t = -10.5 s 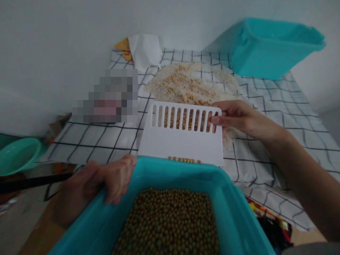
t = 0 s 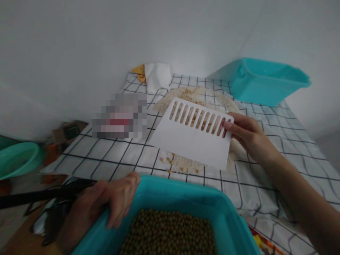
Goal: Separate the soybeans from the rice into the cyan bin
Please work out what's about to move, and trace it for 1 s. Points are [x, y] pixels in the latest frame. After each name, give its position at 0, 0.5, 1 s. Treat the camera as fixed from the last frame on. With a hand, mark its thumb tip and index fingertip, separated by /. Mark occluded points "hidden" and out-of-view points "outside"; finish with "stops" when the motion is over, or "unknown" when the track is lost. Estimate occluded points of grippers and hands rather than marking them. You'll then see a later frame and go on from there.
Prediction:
white slotted plastic scraper: [193, 134] [189, 147] [188, 144]
right hand: [220, 123]/[221, 132] [215, 132]/[218, 143] [214, 133]/[217, 144]

